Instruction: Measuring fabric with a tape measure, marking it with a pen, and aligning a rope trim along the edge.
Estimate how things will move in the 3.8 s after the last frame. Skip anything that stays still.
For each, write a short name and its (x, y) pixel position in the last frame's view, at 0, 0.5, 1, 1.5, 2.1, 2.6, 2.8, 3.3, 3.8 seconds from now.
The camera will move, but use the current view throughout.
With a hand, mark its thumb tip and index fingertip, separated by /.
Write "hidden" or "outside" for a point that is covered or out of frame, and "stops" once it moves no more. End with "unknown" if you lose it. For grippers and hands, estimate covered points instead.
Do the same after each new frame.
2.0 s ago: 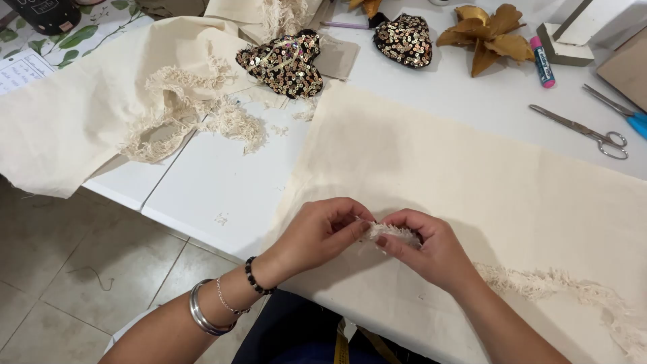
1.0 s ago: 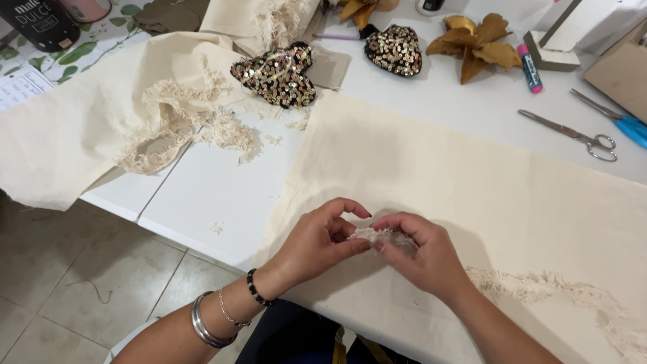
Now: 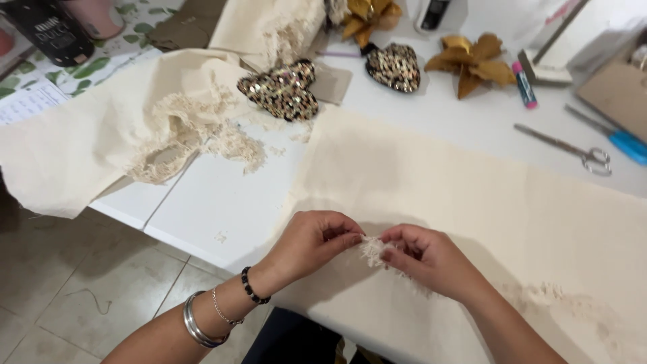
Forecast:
cream fringed trim strip: (521, 297) (455, 225) (471, 217) (448, 191) (454, 182) (431, 178) (430, 178) (429, 176) (454, 179)
left hand: (359, 238)/(361, 240) (339, 171)/(337, 173) (332, 163)/(330, 165) (327, 154)/(324, 156) (316, 148)/(317, 147) (309, 144)/(314, 140) (297, 135)/(304, 126) (304, 137)/(310, 131) (317, 151)/(318, 141)
right hand: (385, 254)/(377, 246) (480, 241)/(460, 222) (602, 257)/(584, 238) (576, 224)/(572, 218) (365, 173)/(366, 159) (326, 150)/(327, 147) (328, 150)/(330, 148) (327, 142)/(327, 139) (365, 148)/(359, 136)

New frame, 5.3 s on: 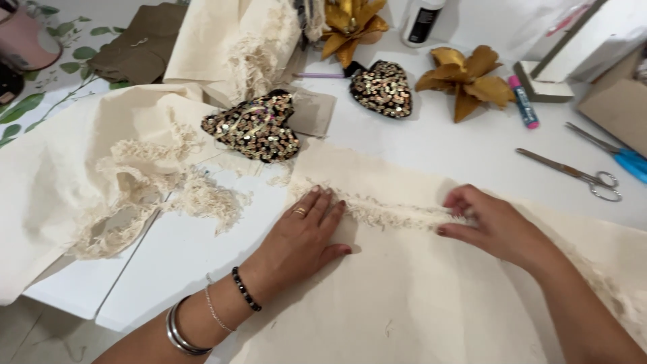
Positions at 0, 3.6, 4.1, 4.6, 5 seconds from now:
cream fringed trim strip: (437, 217) (471, 359) stops
yellow tape measure: hidden outside outside outside (387, 294)
left hand: (353, 248)/(342, 201) outside outside (388, 295)/(390, 260) (395, 173)/(394, 178)
right hand: (441, 231)/(448, 212) (230, 357)/(243, 309) outside (370, 304)/(348, 308) (384, 256)/(364, 242)

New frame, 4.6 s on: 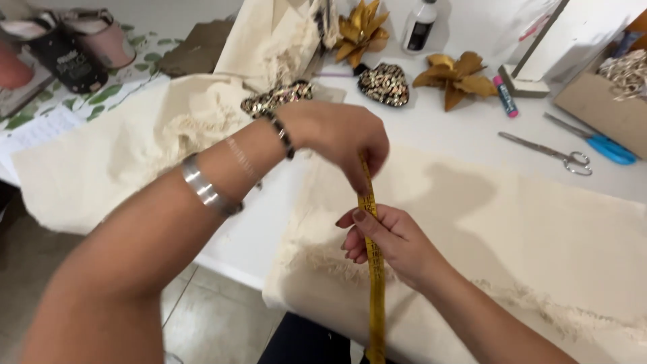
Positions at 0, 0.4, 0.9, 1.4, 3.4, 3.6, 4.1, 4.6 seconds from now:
yellow tape measure: (375, 265) (376, 239) (371, 233) (368, 236) (363, 219) (366, 214) (371, 207) (365, 226)
lilac pencil: (336, 74) (336, 74) (336, 74) (336, 74) (336, 74) (336, 74) (316, 70) (412, 107)
left hand: (365, 199)/(368, 181) (385, 146)/(385, 151) (385, 149)/(376, 142) (379, 183)/(384, 156) (373, 187)/(378, 151) stops
right hand: (354, 213)/(339, 226) (372, 202)/(358, 196) (370, 208)/(390, 233) (366, 214)/(389, 236) unknown

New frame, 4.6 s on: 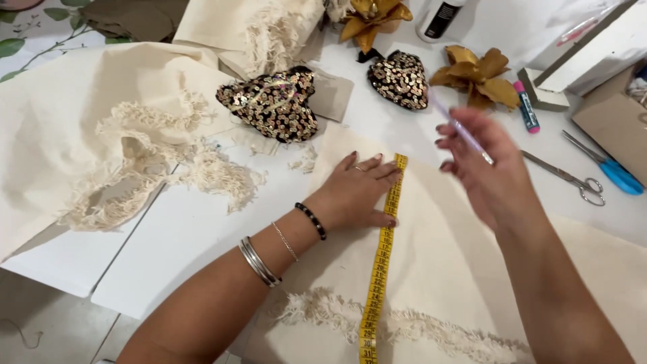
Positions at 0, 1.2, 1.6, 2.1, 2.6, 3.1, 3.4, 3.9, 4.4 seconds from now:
yellow tape measure: (381, 268) (380, 259) (379, 262) (377, 265) (377, 268) (377, 269) (377, 270) (377, 267) (414, 290)
lilac pencil: (465, 134) (458, 201) (455, 201) (445, 209) (439, 209) (438, 209) (438, 208) (417, 334) outside
right hand: (450, 142)/(451, 119) (433, 186)/(426, 182) (432, 188)/(424, 183) (413, 204)/(411, 204) (409, 204)/(405, 206) (407, 205)/(405, 206) (405, 206)/(404, 206) (396, 315)/(383, 311) outside

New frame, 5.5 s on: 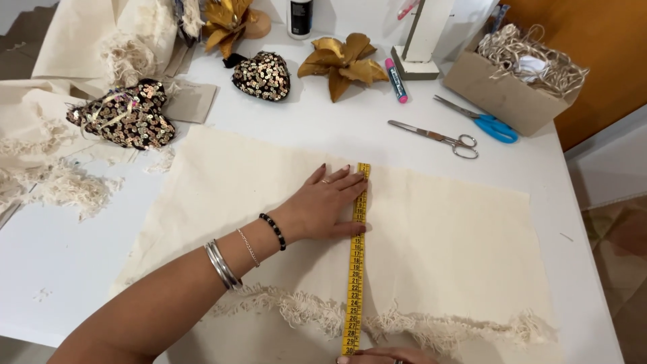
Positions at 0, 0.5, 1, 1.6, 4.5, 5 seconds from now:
yellow tape measure: (357, 263) (357, 271) (356, 273) (355, 274) (473, 304) (486, 306)
lilac pencil: hidden hidden (456, 318) (406, 208) outside hidden
left hand: (368, 229)/(364, 185) (368, 232)/(365, 185) (365, 236)/(363, 185) (363, 235)/(361, 183) (494, 270)/(479, 205) (498, 268)/(475, 206)

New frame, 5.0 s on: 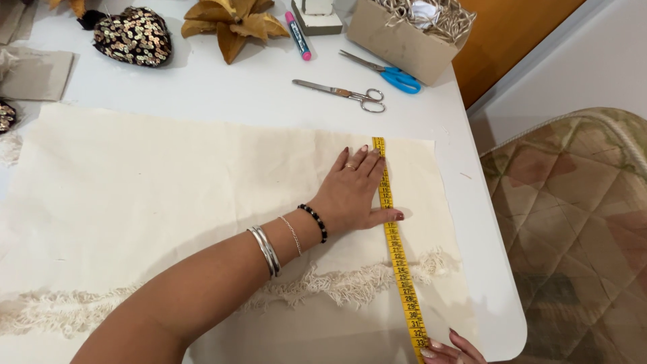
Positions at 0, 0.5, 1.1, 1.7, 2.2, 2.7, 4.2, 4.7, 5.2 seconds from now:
yellow tape measure: (397, 253) (393, 257) (395, 254) (396, 255) (397, 254) (392, 237) hidden outside outside
lilac pencil: hidden hidden (440, 182) (429, 184) (431, 183) (462, 179) hidden outside outside
left hand: (404, 215)/(382, 159) (395, 217)/(382, 159) (392, 217)/(379, 163) (391, 217)/(378, 162) (391, 217)/(378, 163) (395, 213)/(396, 171) unknown

